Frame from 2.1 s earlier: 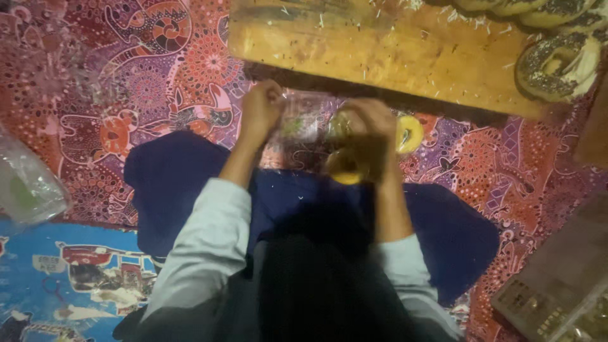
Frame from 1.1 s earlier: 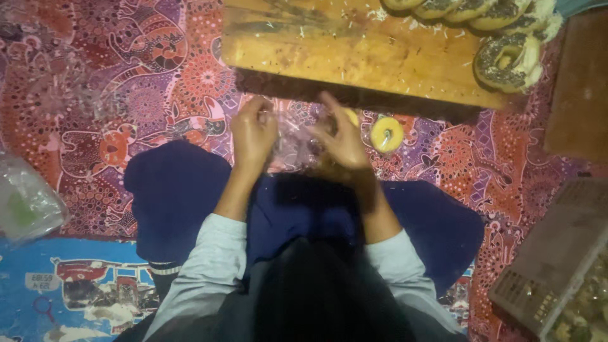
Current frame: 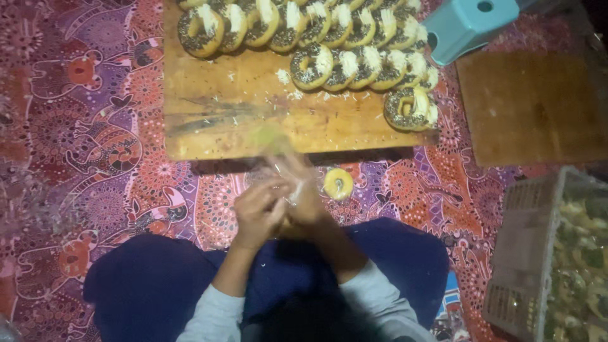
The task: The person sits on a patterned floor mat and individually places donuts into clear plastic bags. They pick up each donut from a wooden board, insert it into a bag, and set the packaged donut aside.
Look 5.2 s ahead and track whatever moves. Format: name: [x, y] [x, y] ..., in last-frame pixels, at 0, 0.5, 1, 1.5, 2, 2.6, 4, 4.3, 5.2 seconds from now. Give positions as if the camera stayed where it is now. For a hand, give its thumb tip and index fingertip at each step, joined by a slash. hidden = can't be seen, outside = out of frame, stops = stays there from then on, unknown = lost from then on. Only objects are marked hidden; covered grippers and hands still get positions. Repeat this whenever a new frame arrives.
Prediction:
chocolate and cheese donut: [312, 66] [312, 66] [298, 64] [255, 142] [208, 180] [149, 326] [158, 284] [273, 191] [336, 173]
small clear bag with green logo: [275, 157] [276, 134] [226, 114] [242, 131] [218, 181] [154, 317] [159, 283] [272, 193] [336, 173]
small clear bag with green logo: hidden hidden hidden hidden hidden [241, 199] [241, 199] [248, 198] [265, 195]
left hand: [279, 193]/[281, 185] [258, 116]/[252, 97] [188, 109]/[205, 101] [209, 128]/[225, 108] [242, 233]/[229, 214] [126, 309]/[129, 296] [132, 308]/[138, 318] [243, 199]/[235, 194] [264, 187]/[265, 180]
right hand: [266, 188]/[263, 162] [270, 147]/[262, 135] [294, 94]/[314, 44] [243, 157]/[260, 119] [219, 201]/[221, 163] [120, 335]/[112, 322] [187, 269]/[190, 268] [280, 202]/[282, 185] [283, 194]/[278, 190]

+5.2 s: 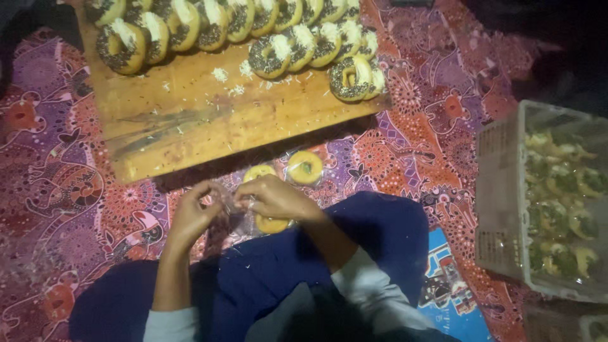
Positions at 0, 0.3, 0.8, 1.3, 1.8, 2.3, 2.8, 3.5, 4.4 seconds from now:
chocolate and cheese donut: [270, 57] [270, 57] [270, 57] [270, 57] [270, 57] [263, 91] [199, 156] outside [170, 309]
small clear bag with green logo: [228, 207] [236, 194] [229, 176] [231, 144] [230, 137] [173, 140] [200, 158] outside [169, 305]
left hand: [225, 199]/[224, 192] [215, 196]/[213, 192] [238, 197]/[232, 196] [243, 180]/[244, 171] [209, 119]/[203, 110] [138, 150]/[158, 129] [195, 189]/[160, 175] outside/[99, 337] outside/[116, 323]
right hand: [244, 203]/[239, 200] [261, 179]/[255, 159] [238, 191]/[224, 165] [220, 170]/[205, 148] [227, 146]/[219, 132] [258, 115]/[258, 64] [184, 187]/[194, 144] outside [162, 310]/[151, 302]

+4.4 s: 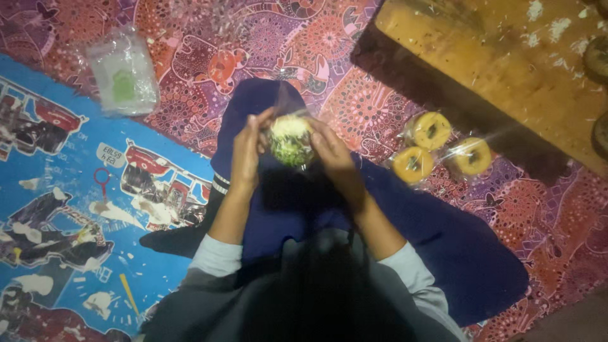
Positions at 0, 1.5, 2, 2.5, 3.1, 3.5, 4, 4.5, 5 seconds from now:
chocolate and cheese donut: [291, 140] [477, 160] stops
small clear bag with green logo: [291, 136] [474, 161] stops
clear plastic outer wrapper: [122, 73] [108, 78] [121, 67] [264, 92] [228, 40] [278, 39] stops
stack of clear bags with green logos: [123, 78] [107, 81] [122, 69] [267, 105] [352, 117] [357, 122] [358, 115] [364, 124] [364, 124]
small clear bag with green logo: hidden hidden hidden hidden hidden hidden hidden [410, 109] [523, 108]
left hand: [253, 117]/[272, 112] [119, 84]/[80, 79] [118, 79]/[105, 72] [226, 93]/[233, 91] [207, 38]/[191, 40] [356, 87]/[361, 81] [360, 99]/[365, 92] [391, 74]/[396, 54] [508, 95]/[519, 74]

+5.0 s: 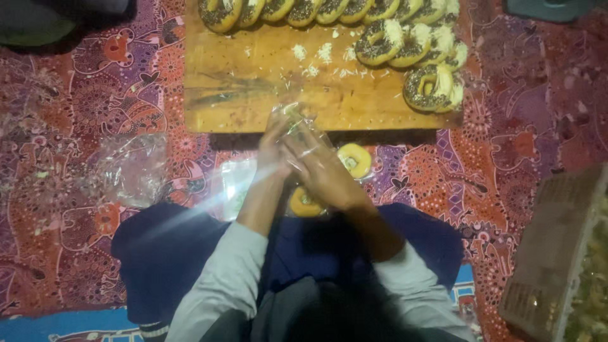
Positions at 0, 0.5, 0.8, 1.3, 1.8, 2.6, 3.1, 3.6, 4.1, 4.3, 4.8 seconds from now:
chocolate and cheese donut: [379, 43] [381, 54] [334, 123] [276, 130] [227, 161] [171, 288] [199, 245] [169, 245] [315, 178] [358, 166] [351, 169]
small clear bag with green logo: [296, 128] [277, 106] [257, 100] [270, 131] [224, 166] [171, 284] [198, 243] [171, 244] [313, 178] [355, 167] [352, 170]
left hand: [286, 124]/[287, 105] [250, 90]/[267, 87] [229, 98]/[244, 81] [273, 163]/[253, 140] [246, 234]/[227, 204] [139, 279]/[141, 272] [129, 249]/[124, 237] [133, 268]/[141, 276] [246, 185]/[240, 180] [246, 175]/[247, 174] [230, 185]/[202, 166]
right hand: [296, 165]/[293, 140] [376, 74]/[390, 26] [321, 138]/[332, 93] [270, 155]/[295, 120] [237, 192]/[243, 156] [129, 277]/[110, 267] [188, 246]/[181, 232] [183, 241]/[185, 241] [322, 174]/[329, 164] [367, 158]/[386, 148] [248, 177]/[247, 172]

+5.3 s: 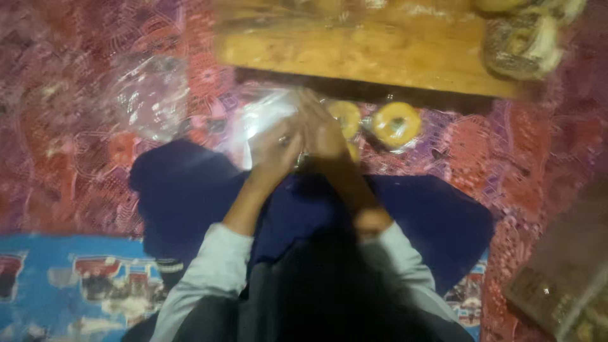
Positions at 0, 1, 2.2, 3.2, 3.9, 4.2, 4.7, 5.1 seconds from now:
chocolate and cheese donut: [472, 9] [449, 31] [190, 214] [145, 254] [180, 238] [175, 229] [176, 232] [167, 225]
small clear bag with green logo: [296, 123] [291, 51] [169, 232] [118, 267] [166, 237] [162, 232] [167, 236] [161, 230]
left hand: [298, 133]/[297, 130] [245, 56]/[272, 51] [212, 215]/[204, 206] [158, 215]/[153, 206] [167, 206]/[171, 200] [151, 236]/[158, 210] [166, 213]/[174, 211] [149, 216]/[158, 214]
right hand: [295, 128]/[299, 99] [431, 62]/[474, 1] [225, 208]/[223, 180] [175, 229]/[153, 222] [262, 137]/[258, 124] [211, 223]/[212, 190] [208, 182]/[198, 189] [208, 199]/[207, 197]

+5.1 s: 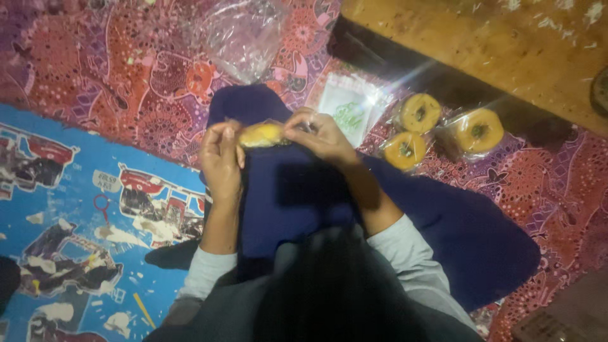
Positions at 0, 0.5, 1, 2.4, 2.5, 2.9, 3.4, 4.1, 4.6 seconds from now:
chocolate and cheese donut: [263, 136] [266, 144] [277, 155] [467, 168] [477, 162] stops
small clear bag with green logo: [263, 136] [266, 144] [275, 150] [467, 168] [477, 162] stops
small clear bag with green logo: hidden hidden hidden hidden hidden [359, 111] [370, 120] [351, 109] [363, 113]
left hand: [229, 129]/[236, 130] [227, 138]/[232, 146] [239, 136]/[246, 143] [356, 84]/[350, 76] [352, 86]/[347, 79] [350, 97]/[349, 92] [358, 102]/[353, 100] [325, 96]/[327, 83] [339, 105]/[338, 102]
right hand: [290, 131]/[287, 129] [284, 152]/[291, 149] [330, 114]/[328, 100] [456, 147]/[453, 143] [431, 122]/[432, 113] [373, 95]/[378, 85] [387, 107]/[392, 96] [396, 101]/[395, 105] [401, 102]/[398, 103]

